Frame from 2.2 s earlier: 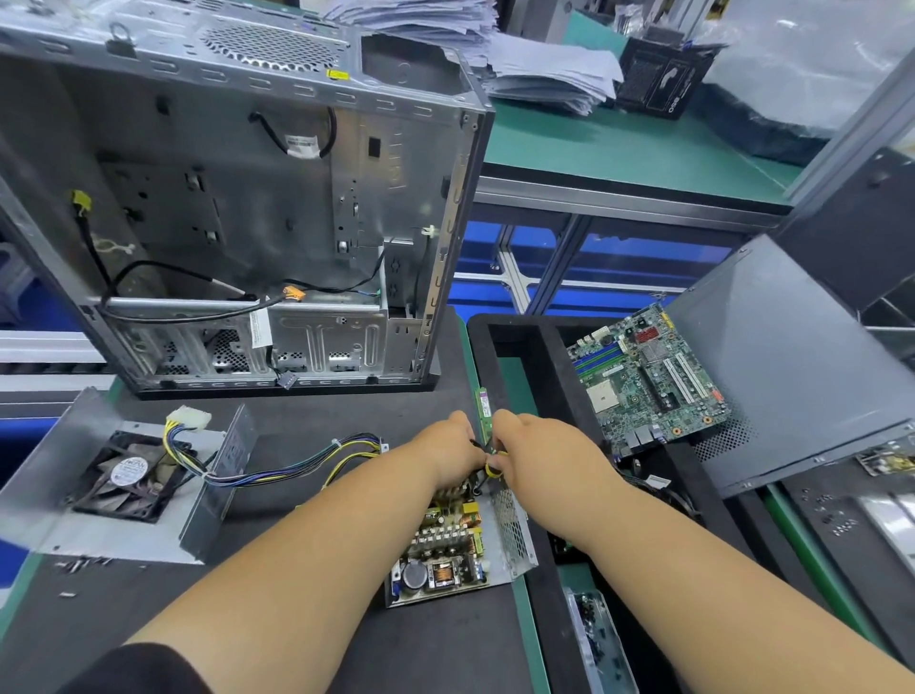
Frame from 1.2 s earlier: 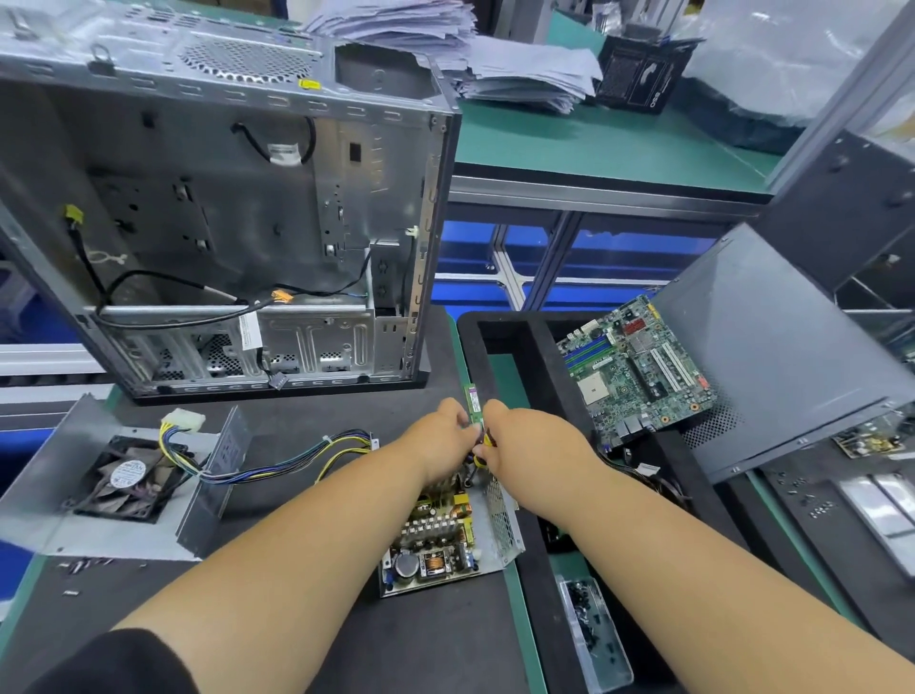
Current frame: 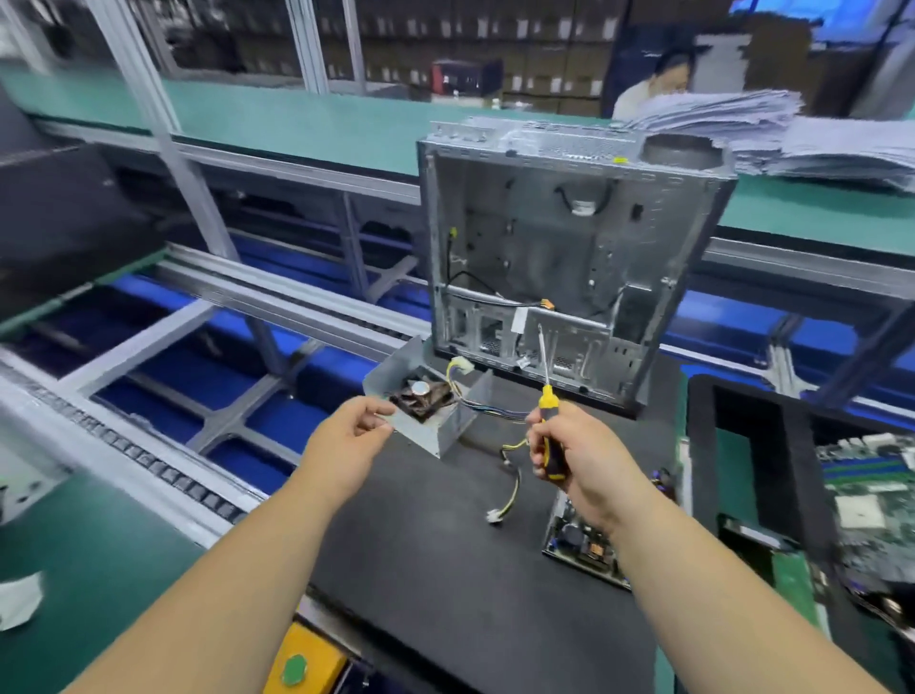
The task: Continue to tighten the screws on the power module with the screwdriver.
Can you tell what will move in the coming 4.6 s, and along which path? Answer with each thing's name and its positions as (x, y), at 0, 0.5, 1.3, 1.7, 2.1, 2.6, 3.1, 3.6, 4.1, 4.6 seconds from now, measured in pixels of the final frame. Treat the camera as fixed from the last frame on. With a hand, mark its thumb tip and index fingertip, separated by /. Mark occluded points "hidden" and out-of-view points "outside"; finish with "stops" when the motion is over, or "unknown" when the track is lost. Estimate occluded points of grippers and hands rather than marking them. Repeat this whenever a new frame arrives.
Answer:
yellow and black screwdriver: (549, 409) (486, 392) (492, 396) (504, 383) (568, 403) (696, 472) (794, 503) (773, 495) (714, 492) (683, 470)
small screw: hidden hidden (389, 422) (416, 377) (490, 374) (601, 422) (667, 454) (662, 451) (628, 465) (618, 436)
left hand: (387, 425)/(397, 414) (365, 425)/(371, 418) (387, 419)/(393, 421) (413, 382)/(411, 378) (483, 383)/(490, 377) (587, 413)/(602, 421) (652, 451)/(667, 454) (649, 455)/(663, 452) (612, 466)/(639, 464) (599, 433)/(632, 434)
right hand: (536, 440)/(527, 423) (474, 416)/(463, 405) (480, 415)/(470, 407) (494, 404)/(491, 385) (571, 427)/(572, 414) (708, 492)/(701, 471) (813, 523)/(801, 508) (804, 511)/(777, 493) (733, 503)/(723, 493) (689, 485)/(680, 483)

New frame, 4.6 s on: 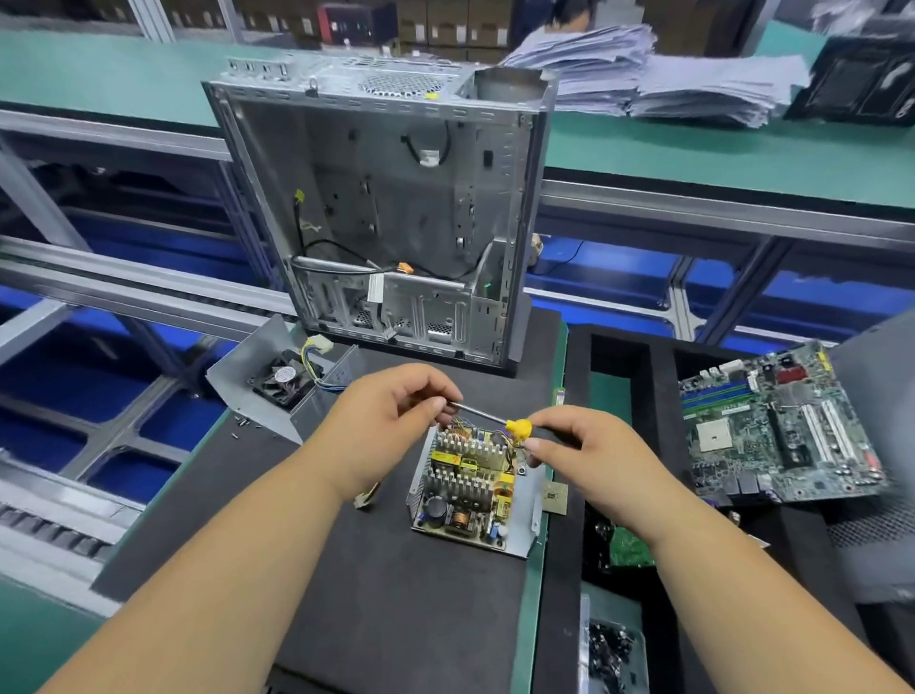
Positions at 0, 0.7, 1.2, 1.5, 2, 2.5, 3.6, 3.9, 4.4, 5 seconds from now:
yellow and black screwdriver: (520, 428) (542, 384) (529, 390) (528, 392) (544, 407) (562, 483) (533, 385) (499, 375) (532, 395) (527, 433)
metal power supply module with cables: (478, 484) (478, 484) (482, 471) (483, 472) (484, 474) (490, 504) (443, 488) (442, 484) (444, 487) (440, 495)
small screw: (450, 402) (495, 346) (486, 351) (485, 354) (502, 365) (531, 418) (514, 323) (463, 331) (492, 349) hidden
left hand: (435, 402)/(460, 399) (432, 393)/(426, 362) (431, 390)/(428, 387) (429, 383)/(435, 368) (409, 390)/(404, 355) (422, 464)/(405, 447) (379, 423)/(382, 392) (386, 426)/(397, 393) (412, 447)/(426, 399) (416, 457)/(432, 400)
right hand: (526, 441)/(517, 441) (544, 393)/(539, 394) (531, 397)/(527, 403) (530, 398)/(528, 406) (547, 413)/(549, 432) (561, 491)/(556, 514) (523, 397)/(527, 410) (471, 409)/(494, 401) (517, 422)/(534, 423) (522, 452)/(522, 452)

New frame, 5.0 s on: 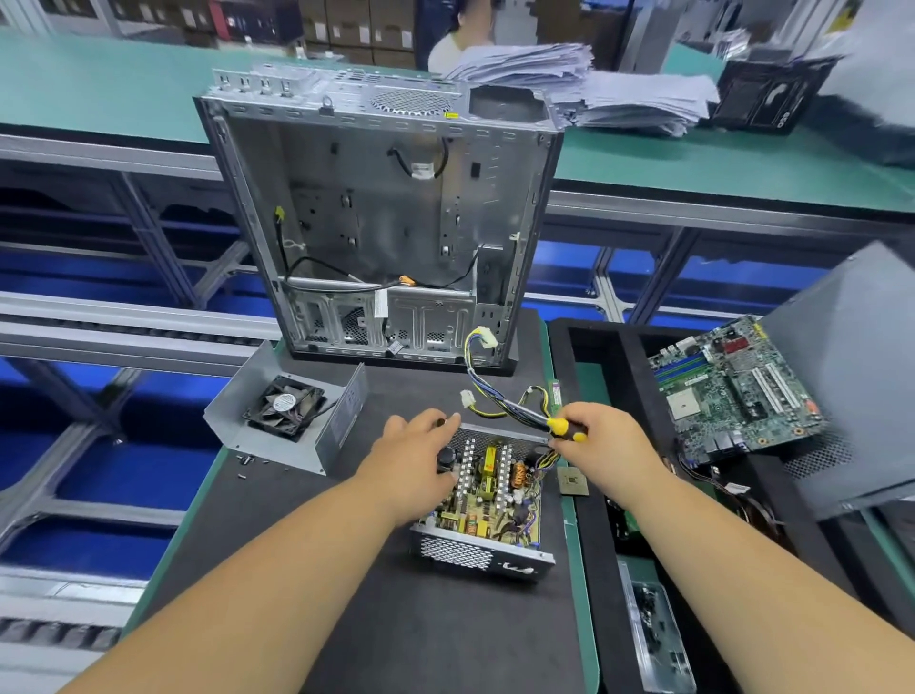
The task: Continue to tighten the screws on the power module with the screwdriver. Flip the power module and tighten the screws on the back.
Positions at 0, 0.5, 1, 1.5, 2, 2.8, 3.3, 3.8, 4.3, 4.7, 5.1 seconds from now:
yellow and black screwdriver: (558, 425) (557, 443) (512, 452) (512, 458) (516, 458) (537, 484) (583, 443) (553, 402) (556, 398) (559, 409) (560, 411)
metal power supply module with cables: (489, 497) (487, 501) (480, 504) (479, 505) (481, 507) (486, 510) (497, 507) (475, 469) stops
small screw: hidden hidden hidden hidden (460, 413) (486, 429) (546, 379) (523, 344) (527, 343) (527, 353) (529, 351)
left hand: (455, 465)/(458, 408) (458, 469)/(459, 406) (393, 452)/(385, 420) (437, 486)/(426, 468) (430, 550)/(433, 475) (431, 547)/(429, 529) (454, 478)/(442, 484) (438, 418)/(430, 432) (438, 400)/(446, 412) (510, 434)/(522, 413) (508, 427)/(513, 425)
right hand: (553, 444)/(559, 443) (549, 456)/(555, 458) (518, 464)/(515, 474) (512, 473)/(508, 480) (510, 476)/(520, 486) (521, 501)/(528, 517) (557, 455)/(573, 479) (533, 418)/(541, 438) (534, 409)/(541, 428) (538, 435)/(546, 438) (537, 440)/(545, 434)

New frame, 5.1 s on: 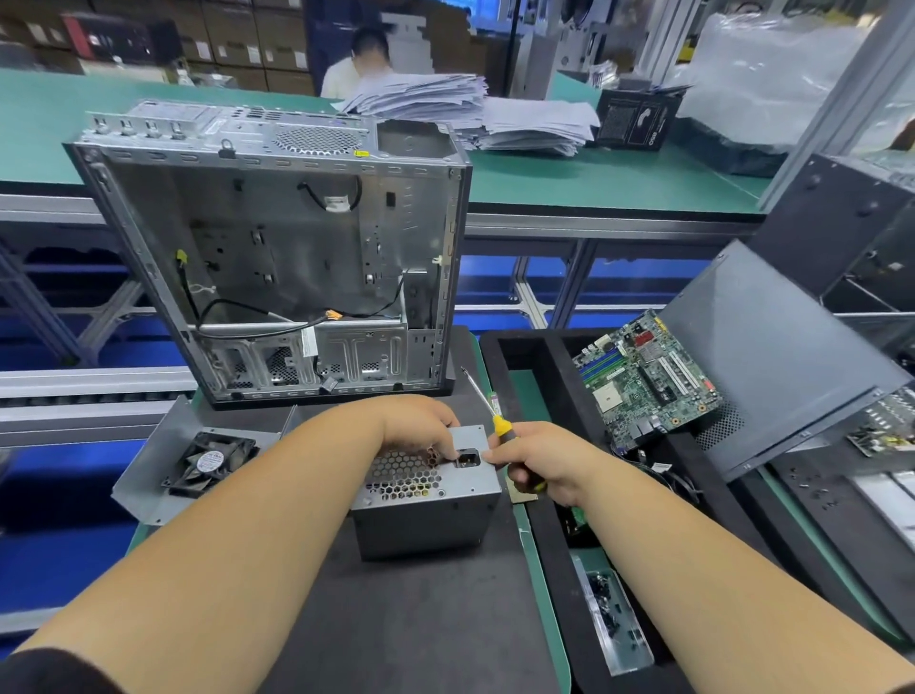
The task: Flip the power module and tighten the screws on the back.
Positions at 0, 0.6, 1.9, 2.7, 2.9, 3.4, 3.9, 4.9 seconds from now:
yellow and black screwdriver: (502, 426) (505, 427) (534, 389) (514, 413) (506, 414) (496, 412) stops
small screw: (466, 372) (476, 367) (490, 421) (482, 463) stops
left hand: (455, 450)/(460, 446) (452, 450)/(459, 445) (458, 442)/(440, 430) (454, 446)/(438, 436) (452, 446)/(439, 437) (451, 449)/(439, 445) stops
right hand: (484, 458)/(492, 451) (481, 460)/(487, 448) (547, 371)/(546, 376) (518, 396)/(525, 395) (508, 398)/(517, 387) (487, 399)/(503, 382) (487, 370)/(485, 358) (477, 358)/(468, 330)

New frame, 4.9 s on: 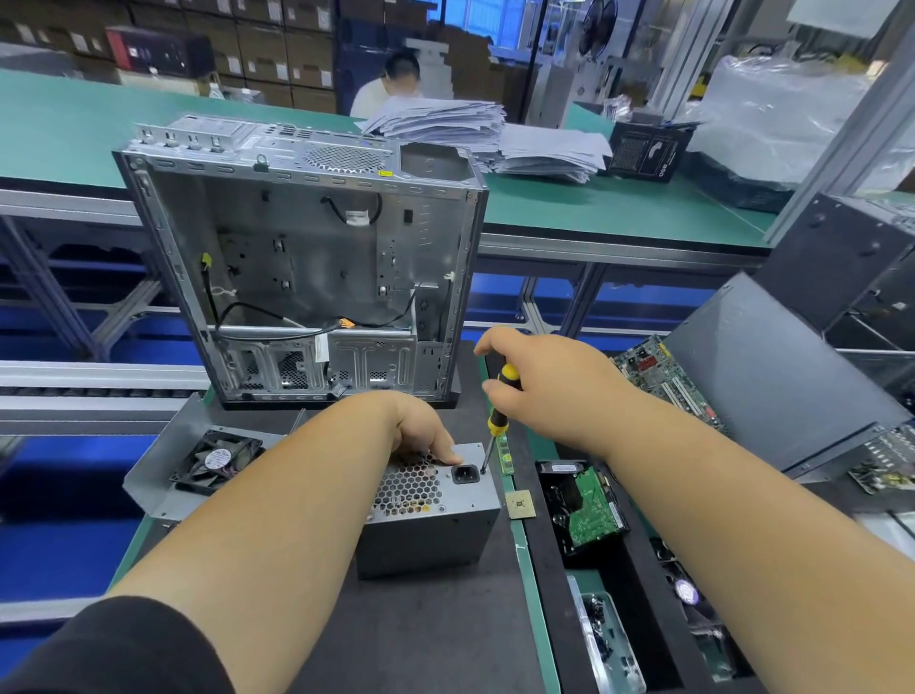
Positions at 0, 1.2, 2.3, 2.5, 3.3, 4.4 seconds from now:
right hand: (484, 371)/(477, 344) (487, 374)/(470, 348) (489, 381)/(473, 359) (476, 374)/(487, 378) (480, 374)/(479, 368) (476, 375)/(487, 382)

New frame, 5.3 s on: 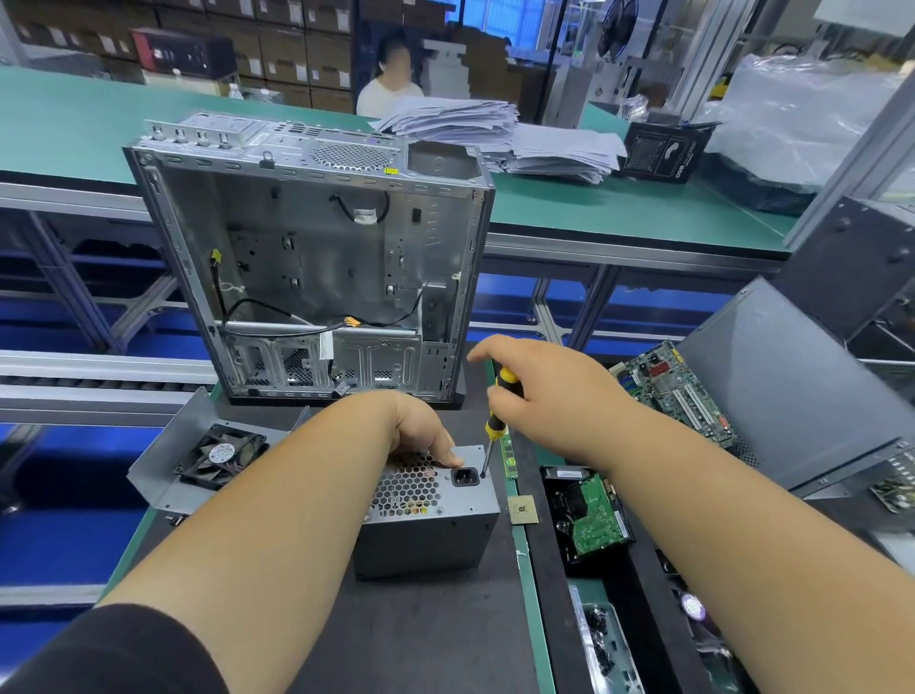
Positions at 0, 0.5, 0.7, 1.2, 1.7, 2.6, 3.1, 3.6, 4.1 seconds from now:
yellow and black screwdriver: (496, 424) (496, 423) (495, 422) (490, 426) (507, 423) (272, 399) (255, 413) (260, 414) (266, 409)
metal power supply module with cables: (427, 512) (429, 513) (428, 512) (427, 512) (427, 513) (405, 525) stops
small screw: hidden hidden hidden hidden hidden hidden (154, 523) (163, 512) (173, 501)
left hand: (454, 462)/(451, 463) (453, 463)/(451, 466) (452, 463)/(450, 467) (453, 465)/(449, 468) (457, 459)/(450, 462) (122, 532)/(127, 530) (149, 525)/(155, 514) (168, 515)/(185, 516) (191, 494)/(190, 496)
right hand: (488, 380)/(468, 357) (471, 377)/(477, 376) (491, 386)/(478, 380) (469, 389)/(495, 392) (505, 373)/(520, 380) (308, 377)/(296, 378) (291, 393)/(276, 392) (291, 393)/(279, 390) (301, 390)/(286, 389)

